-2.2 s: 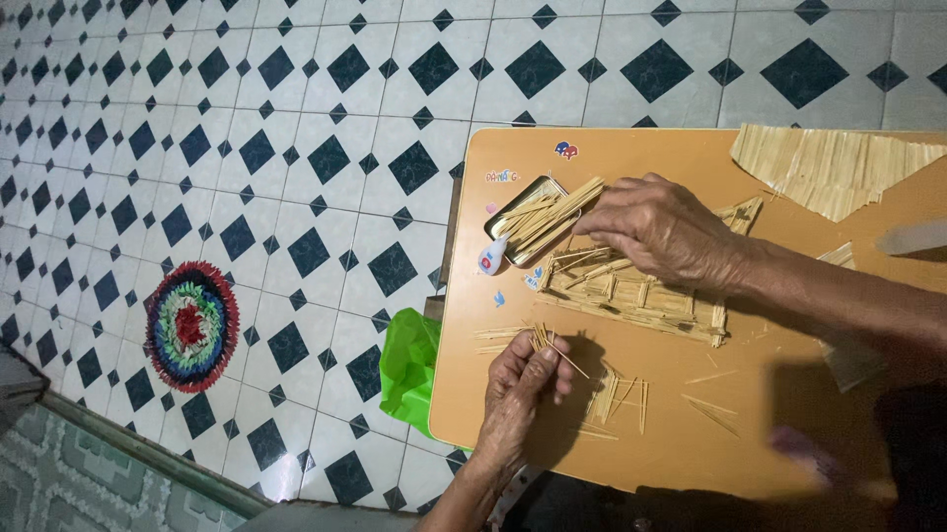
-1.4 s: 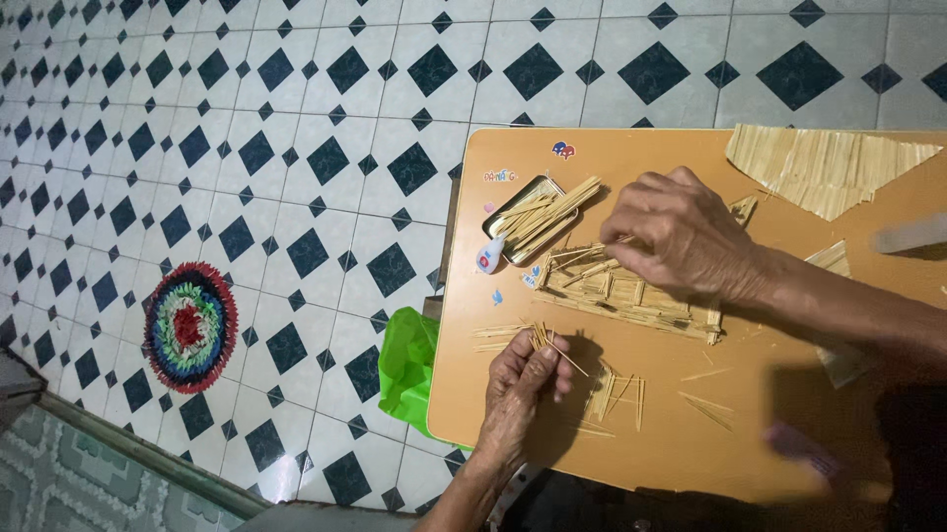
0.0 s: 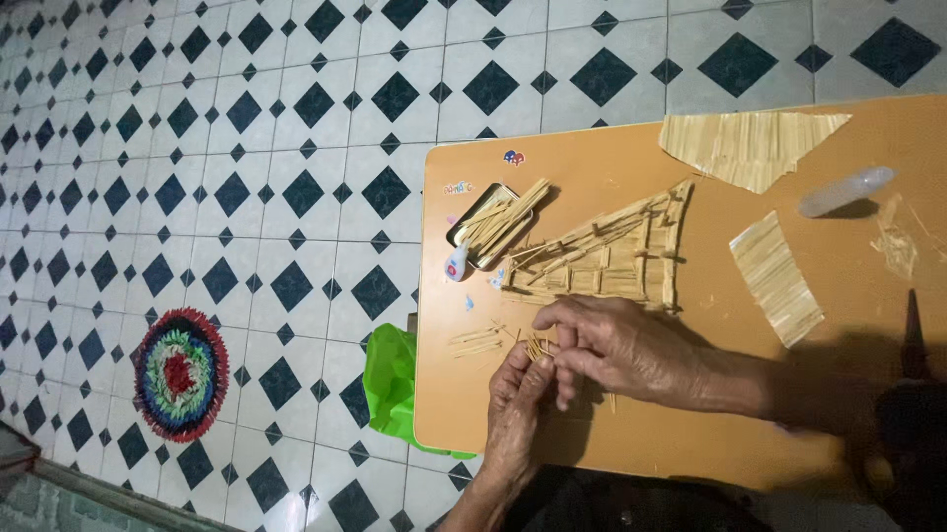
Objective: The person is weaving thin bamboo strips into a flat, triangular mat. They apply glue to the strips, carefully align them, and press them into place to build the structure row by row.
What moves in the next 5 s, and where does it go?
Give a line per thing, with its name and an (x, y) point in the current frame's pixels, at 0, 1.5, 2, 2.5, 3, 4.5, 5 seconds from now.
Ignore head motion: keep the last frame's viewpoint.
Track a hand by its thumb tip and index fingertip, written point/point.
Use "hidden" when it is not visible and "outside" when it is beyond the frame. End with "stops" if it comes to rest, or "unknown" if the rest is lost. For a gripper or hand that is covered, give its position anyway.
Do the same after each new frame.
bunch of thin bamboo sticks: (537, 347) (588, 401) (603, 423) (614, 440) (608, 423) (591, 416) (519, 388)
left hand: (550, 358)/(551, 369) (608, 421)/(610, 429) (628, 462)/(640, 427) (617, 475)/(638, 461) (610, 430)/(619, 444) (602, 425)/(614, 428) (531, 404)/(535, 372)
right hand: (548, 361)/(536, 337) (609, 406)/(592, 383) (622, 421)/(599, 412) (625, 436)/(607, 428) (613, 425)/(614, 418) (603, 404)/(592, 395) (629, 379)/(612, 366)

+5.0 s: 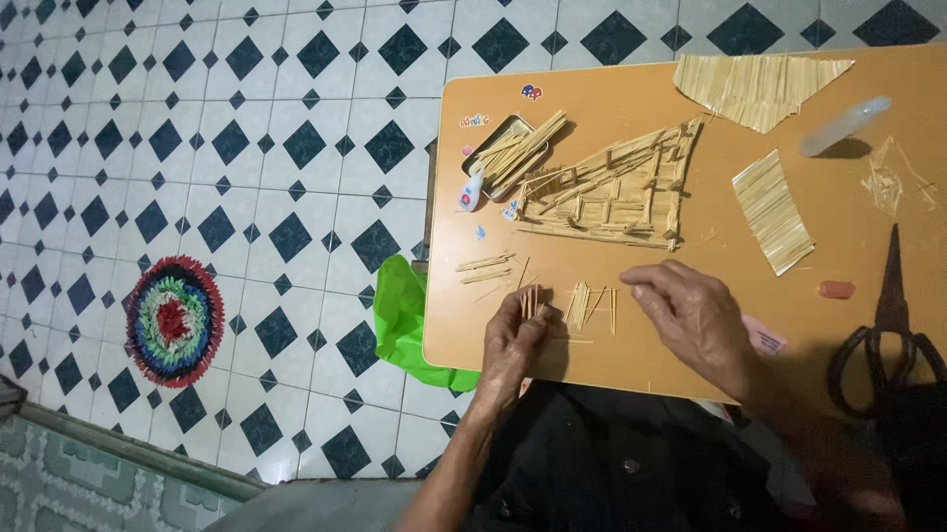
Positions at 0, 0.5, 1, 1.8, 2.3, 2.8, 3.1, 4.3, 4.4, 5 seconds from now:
bunch of thin bamboo sticks: (530, 303) (548, 288) (566, 292) (567, 306) (555, 315) (558, 282) (564, 296) (561, 315) stops
left hand: (540, 316)/(544, 290) (535, 308)/(546, 279) (569, 305)/(580, 285) (571, 313)/(583, 298) (560, 321)/(570, 311) (554, 300)/(561, 260) (563, 311)/(546, 259) (556, 326)/(563, 298) (550, 323)/(555, 304) (516, 323)/(523, 313)
right hand: (636, 288)/(621, 277) (610, 297)/(600, 281) (585, 274)/(580, 269) (607, 283)/(605, 281) (568, 307)/(567, 309) (574, 279)/(560, 258) (563, 294)/(548, 279) (570, 304)/(559, 299) (559, 317)/(546, 313) (563, 293)/(560, 299)

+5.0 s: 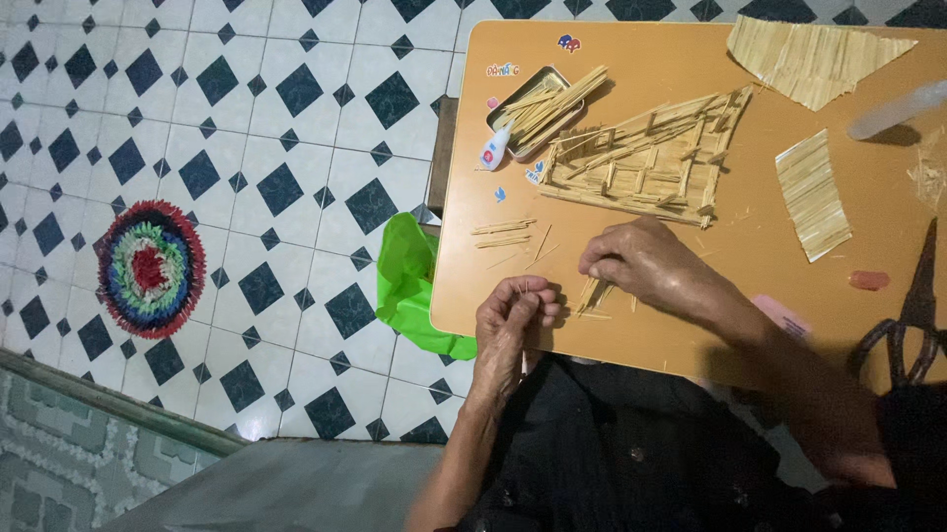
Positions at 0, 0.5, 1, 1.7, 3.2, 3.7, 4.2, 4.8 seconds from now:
bunch of thin bamboo sticks: (592, 290) (580, 282) (578, 277) (576, 266) (578, 249) (572, 243) (569, 232) (571, 226)
left hand: (537, 294)/(545, 283) (532, 293)/(540, 281) (530, 290)/(540, 276) (564, 277)/(558, 257) (570, 263)/(570, 256) (564, 251)/(560, 250) (562, 240)/(553, 244) (561, 235)/(557, 241)
right hand: (590, 265)/(586, 272) (575, 257)/(572, 266) (575, 249)/(573, 253) (583, 250)/(581, 249) (608, 233)/(607, 227) (618, 228)/(622, 228) (658, 80)/(659, 68) (633, 85)/(636, 84)

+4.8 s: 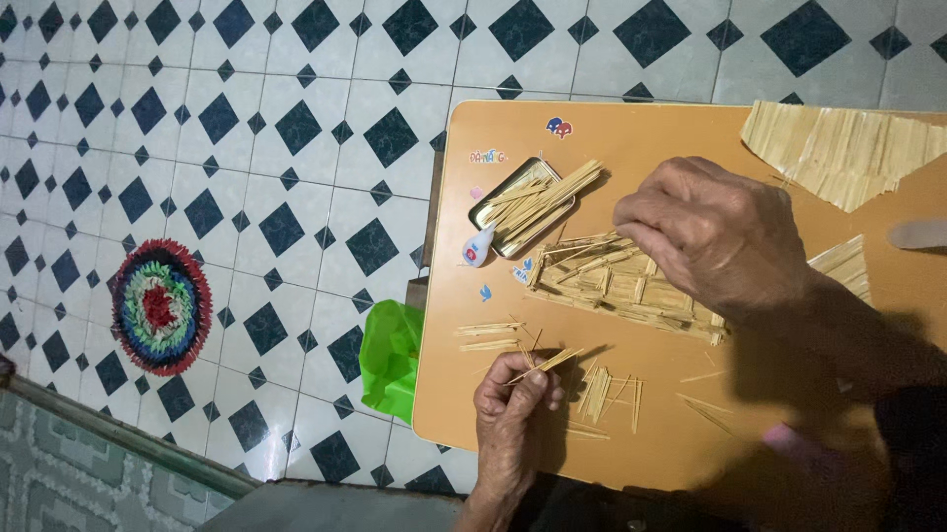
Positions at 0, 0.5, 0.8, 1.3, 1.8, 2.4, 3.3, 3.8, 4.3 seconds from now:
bunch of thin bamboo sticks: (553, 362) (553, 353) (559, 349) (560, 347) (562, 347) (565, 348) (565, 350) (604, 375) (621, 414)
left hand: (542, 374)/(538, 378) (548, 364)/(539, 368) (553, 362)/(545, 364) (552, 358)/(543, 356) (554, 359)/(547, 360) (555, 362)/(546, 362) (558, 361)/(550, 364) (595, 389)/(592, 381) (604, 423)/(618, 410)
right hand: (620, 217)/(622, 221) (603, 226)/(599, 223) (595, 231)/(599, 237) (590, 233)/(601, 238) (601, 230)/(596, 237) (619, 243)/(600, 240) (621, 242)/(597, 240) (613, 382)/(575, 329) (632, 433)/(609, 408)

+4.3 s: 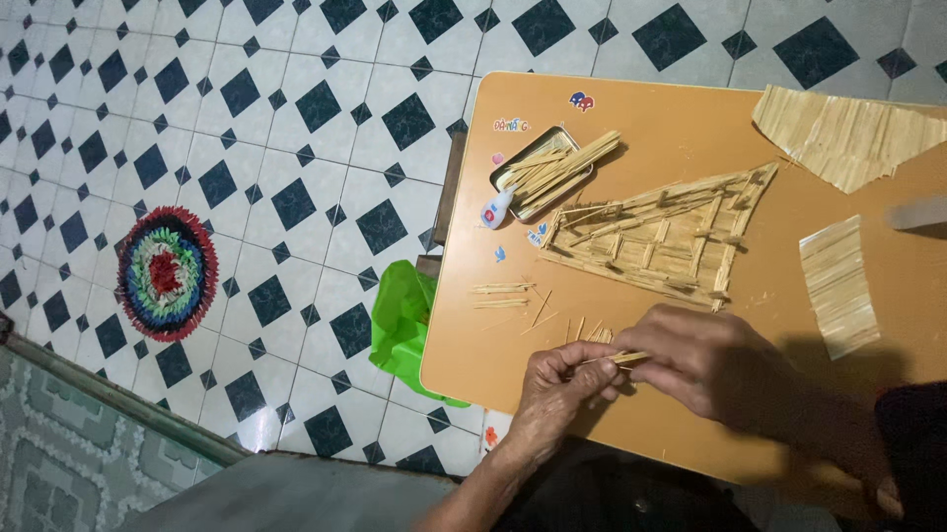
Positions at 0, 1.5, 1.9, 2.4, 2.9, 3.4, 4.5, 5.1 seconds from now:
bunch of thin bamboo sticks: (626, 358) (567, 308) (584, 300) hidden hidden hidden hidden hidden
left hand: (610, 366)/(622, 357) (492, 348)/(519, 324) (456, 340)/(498, 309) (478, 326)/(524, 295) (509, 337)/(547, 300) (516, 355)/(515, 327) (521, 457)/(531, 338) (385, 439)/(406, 321)
right hand: (635, 375)/(615, 350) (583, 308)/(592, 314) (606, 305)/(613, 314) (581, 341)/(573, 335) (555, 371)/(557, 367) (584, 314)/(579, 319) (540, 346)/(531, 355) (464, 490)/(439, 410)

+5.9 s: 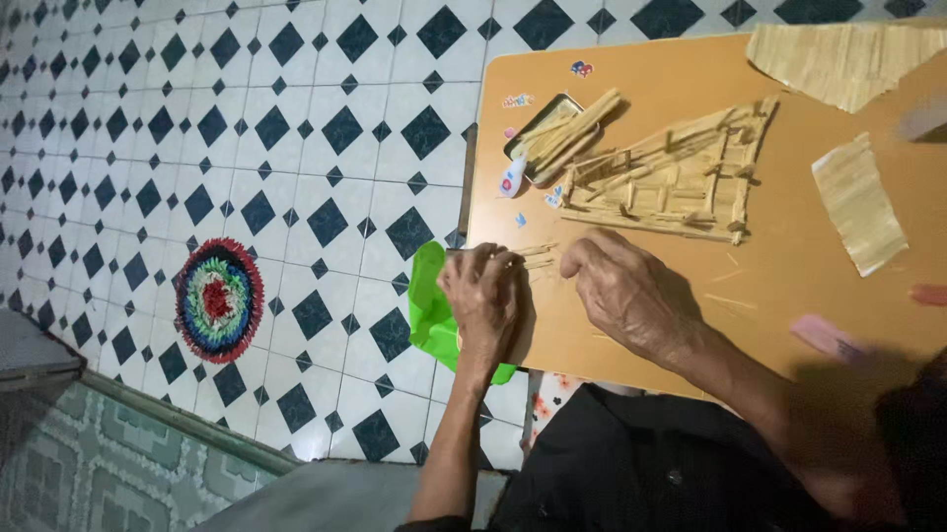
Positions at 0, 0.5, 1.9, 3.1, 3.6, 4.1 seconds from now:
short bamboo strip: (534, 250) (519, 252) (557, 315) (502, 279) (529, 277) (565, 273)
left hand: (513, 270)/(516, 257) (519, 275)/(520, 272) (555, 292)/(558, 301) (509, 290)/(513, 280) (545, 296)/(543, 291) (610, 306)/(608, 312)
right hand: (583, 275)/(572, 276) (553, 272)/(552, 272) (537, 290)/(545, 294) (530, 261)/(531, 248) (542, 285)/(547, 291) (614, 287)/(622, 309)

